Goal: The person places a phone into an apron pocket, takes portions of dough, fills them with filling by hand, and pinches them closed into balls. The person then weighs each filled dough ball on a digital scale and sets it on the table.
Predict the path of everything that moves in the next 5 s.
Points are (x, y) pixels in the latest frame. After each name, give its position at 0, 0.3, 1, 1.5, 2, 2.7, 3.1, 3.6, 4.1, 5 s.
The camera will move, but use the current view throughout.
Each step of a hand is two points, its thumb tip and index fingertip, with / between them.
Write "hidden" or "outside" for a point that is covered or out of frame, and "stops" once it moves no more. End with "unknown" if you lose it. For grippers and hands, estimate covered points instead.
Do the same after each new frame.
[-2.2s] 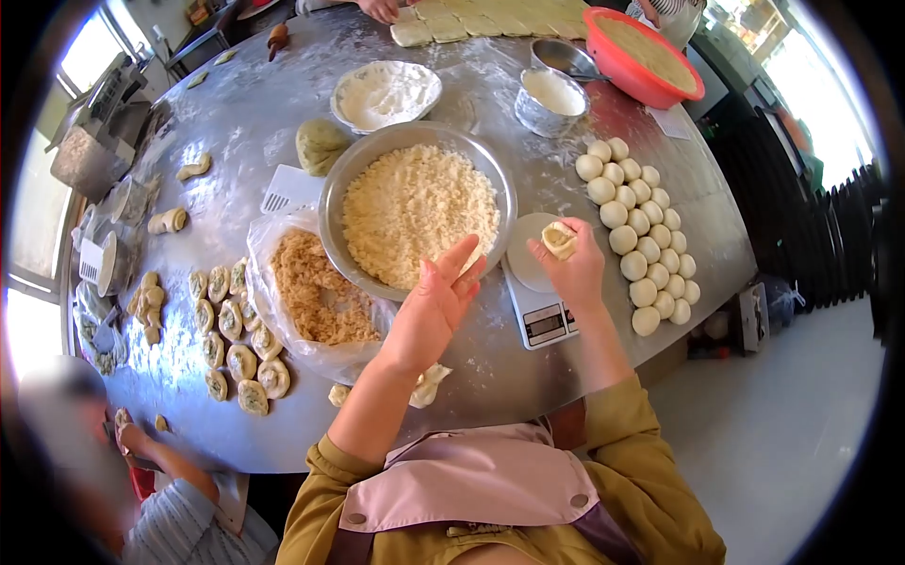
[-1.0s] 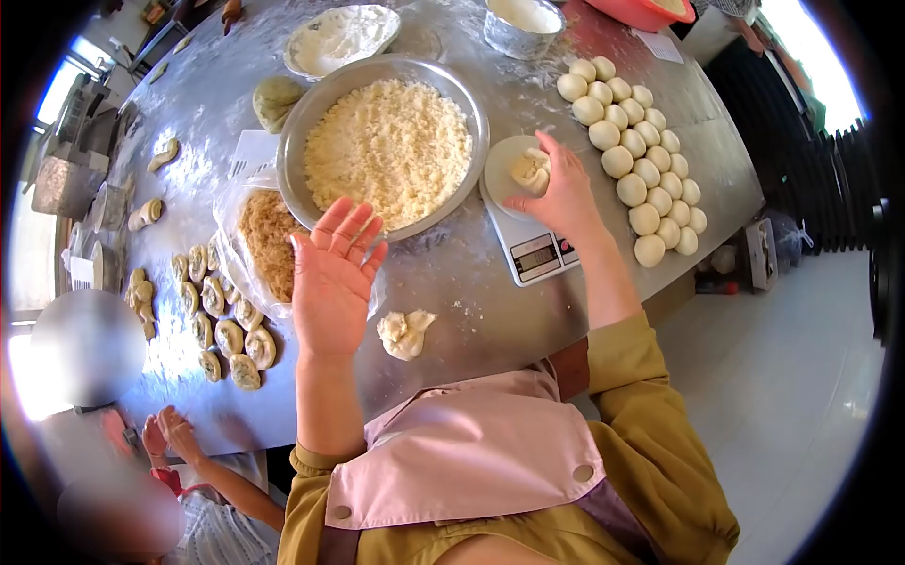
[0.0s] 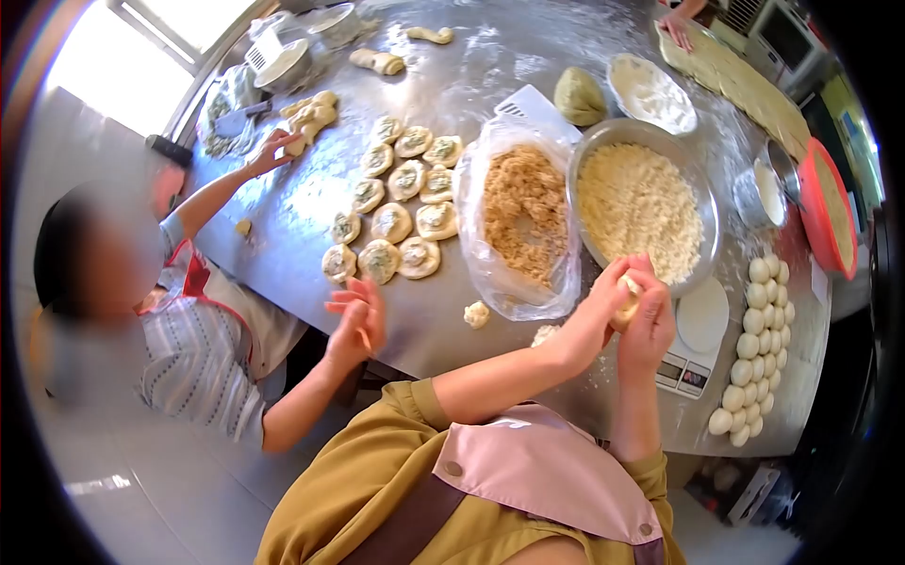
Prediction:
filled dough bun: (626, 299) (610, 303) (587, 305) (570, 306) (539, 294) (515, 297) (522, 303) (532, 296) (555, 312) (664, 337)
left hand: (625, 285)/(634, 265) (614, 298)/(626, 279) (574, 292)/(560, 235) (599, 302)/(602, 290) (508, 264)/(541, 215) (505, 254)/(539, 289) (511, 264)/(553, 281) (508, 250)/(544, 277) (478, 275)/(557, 240) (607, 299)/(630, 279)
right hand: (654, 290)/(634, 274) (660, 297)/(624, 255) (608, 272)/(598, 287) (684, 275)/(641, 216) (568, 285)/(547, 272) (547, 292)/(519, 276) (560, 293)/(521, 279) (552, 301)/(534, 275) (590, 297)/(548, 296) (692, 330)/(668, 323)

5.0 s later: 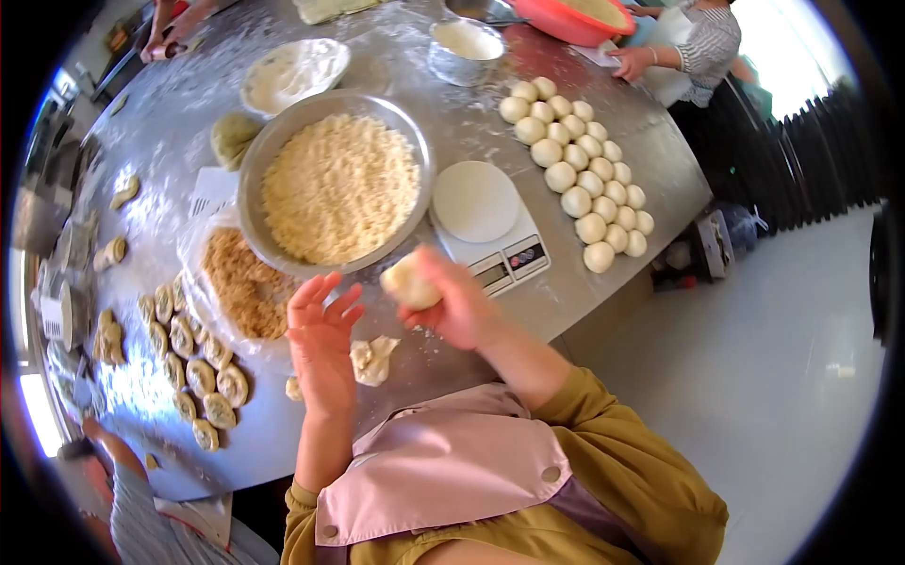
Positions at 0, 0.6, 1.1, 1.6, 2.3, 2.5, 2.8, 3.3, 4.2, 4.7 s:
filled dough bun: (412, 281) (662, 207) (652, 206) stops
filled dough bun: (206, 435) (206, 435) (206, 435) (206, 435) (209, 438) (218, 452) (217, 428) (243, 342) (246, 341) (268, 293)
left hand: (281, 333)/(316, 277) (317, 336)/(335, 311) (315, 348)/(336, 327) (266, 413)/(260, 402) (205, 430)/(201, 443) (204, 449)/(202, 440) (199, 430)/(201, 405) (217, 340)/(225, 320) (234, 337)/(232, 314) (257, 283)/(263, 263)
right hand: (426, 251)/(404, 265) (661, 190)/(667, 200) (666, 184)/(672, 190) (535, 207)/(534, 183) (304, 352)/(289, 337) (288, 322)/(269, 308) (296, 327)/(286, 318) (233, 322)/(229, 311) (277, 216)/(272, 198) (341, 228)/(350, 214)

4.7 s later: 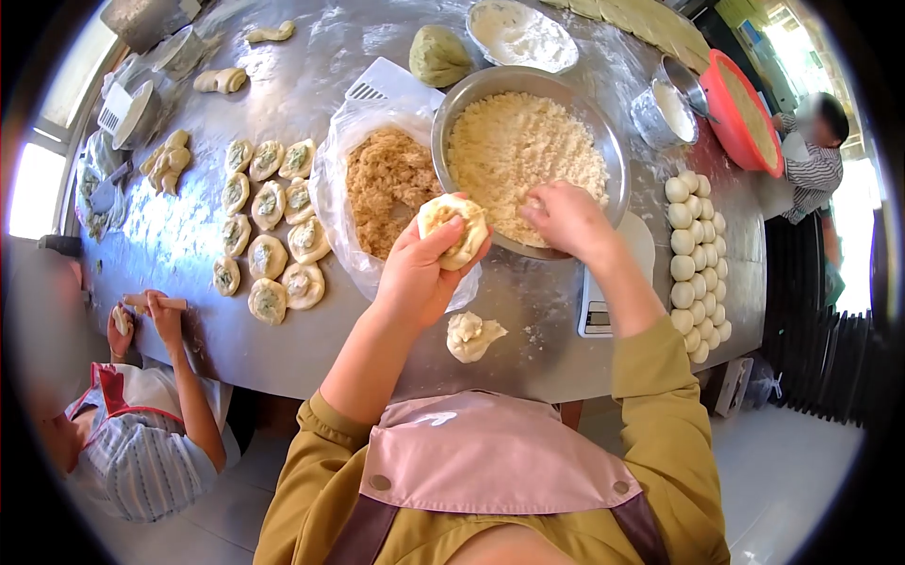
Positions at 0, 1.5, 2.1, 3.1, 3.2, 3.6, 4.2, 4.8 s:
filled dough bun: (452, 232) (520, 176) (537, 193) (583, 195) (585, 202) (592, 231) (647, 267) (647, 267)
left hand: (455, 217)/(463, 200) (506, 151)/(516, 144) (529, 172)/(538, 165) (571, 189)/(571, 158) (576, 203)/(583, 174) (541, 205)/(566, 156) (495, 235)/(535, 194) (462, 225)/(522, 200)
right hand: (529, 209)/(537, 201) (564, 162)/(562, 139) (532, 237)/(562, 150) (618, 171)/(594, 151) (611, 176)/(587, 152) (586, 207)/(579, 207) (699, 277)/(716, 252) (652, 270)/(678, 241)

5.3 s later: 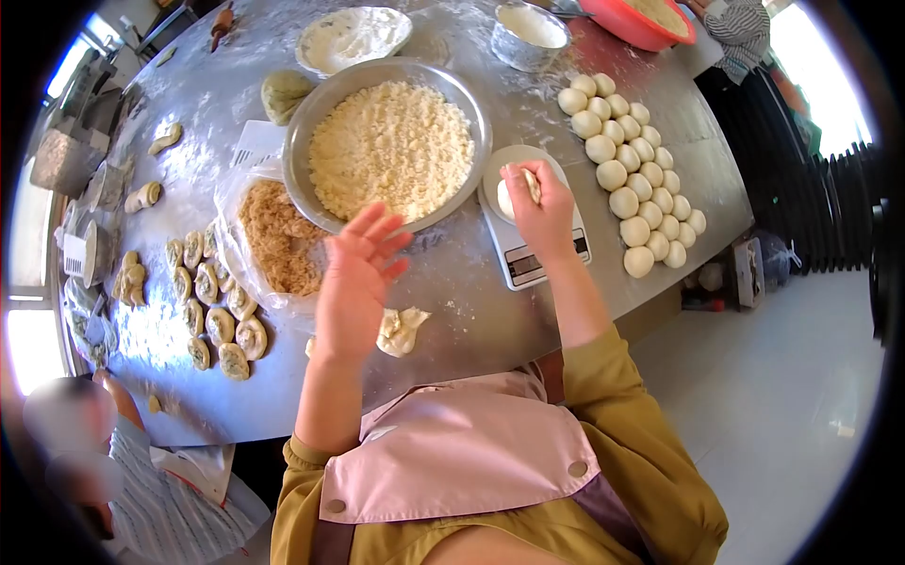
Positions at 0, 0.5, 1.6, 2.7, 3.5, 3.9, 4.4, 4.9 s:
filled dough bun: (525, 188) (389, 290) hidden (305, 380) (305, 378) (372, 341) (711, 203) (707, 194)
left hand: (325, 230)/(381, 206) (358, 276)/(408, 253) (428, 371)/(423, 297) (297, 335)/(322, 327) (275, 336)/(328, 335) (348, 298)/(389, 302) (410, 257)/(420, 233) (390, 291)/(396, 276)
right hand: (509, 171)/(515, 174) (365, 329)/(379, 222) (339, 313)/(357, 230) (382, 344)/(374, 333) (330, 363)/(327, 328) (388, 310)/(359, 303) (720, 190)/(713, 194) (685, 169)/(689, 181)

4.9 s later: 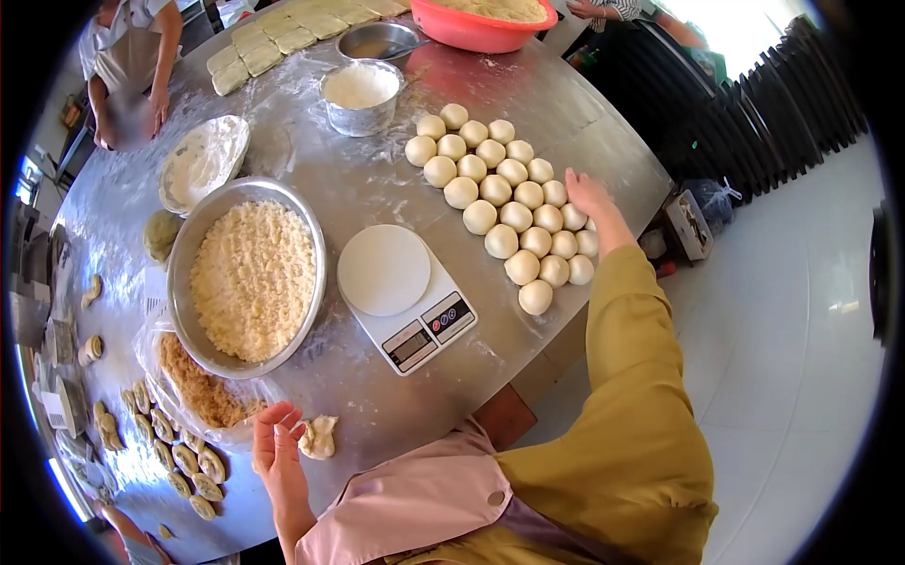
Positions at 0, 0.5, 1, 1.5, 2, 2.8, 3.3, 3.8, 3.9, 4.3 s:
filled dough bun: (202, 507) (202, 507) (202, 507) (214, 522) (208, 487) (192, 435) (187, 446) (192, 446) (203, 438) (201, 422)
left hand: (275, 424)/(280, 407) (223, 463)/(220, 447) (207, 511)/(203, 528) (204, 519)/(200, 511) (193, 482)/(197, 465) (181, 428)/(184, 410) (175, 441)/(176, 424) (189, 434)/(184, 416) (193, 432)/(191, 413) (187, 417)/(194, 396)
right hand: (568, 172)/(580, 179) (439, 268)/(443, 249) (286, 456)/(273, 442) (207, 431)/(186, 413) (221, 398)/(212, 390) (195, 428)/(184, 421) (177, 426)/(153, 408) (196, 444)/(177, 434) (197, 424)/(180, 406) (238, 261)/(242, 237)

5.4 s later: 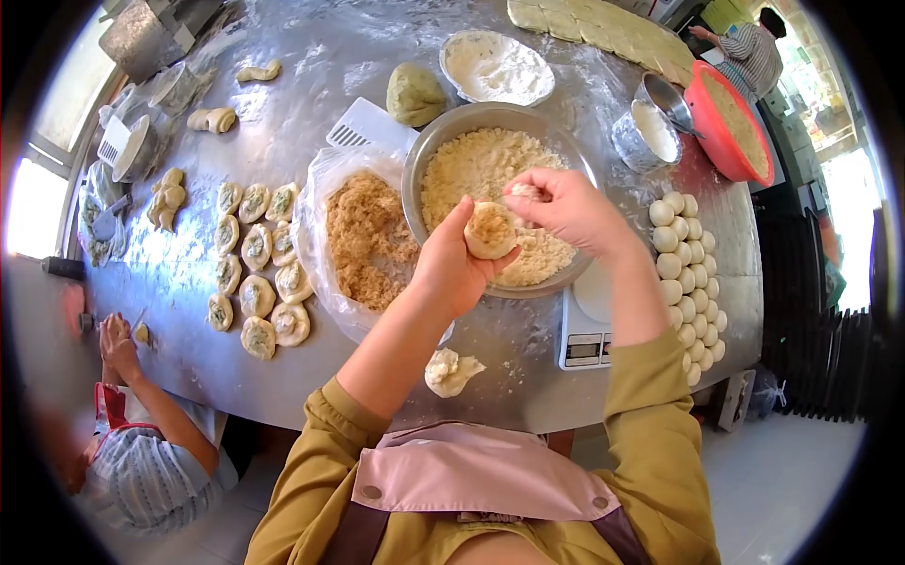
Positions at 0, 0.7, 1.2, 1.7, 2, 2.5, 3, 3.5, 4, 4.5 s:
filled dough bun: (489, 230) (492, 225) (487, 229) (490, 240) (503, 244) (530, 215) (516, 254) (622, 305) (628, 291) (628, 291)
left hand: (468, 202)/(490, 202) (486, 200)/(496, 192) (475, 203)/(497, 198) (501, 242)/(503, 217) (491, 205)/(524, 203) (495, 208)/(523, 189) (520, 244)/(534, 224) (577, 289)/(600, 274) (502, 284)/(533, 270) (457, 284)/(506, 265)
right hand: (509, 200)/(509, 200) (510, 218)/(504, 203) (487, 264)/(508, 183) (493, 254)/(492, 216) (521, 227)/(508, 213) (587, 210)/(546, 177) (545, 248)/(531, 236) (596, 310)/(616, 284) (662, 313)/(693, 289) (652, 314)/(692, 292)

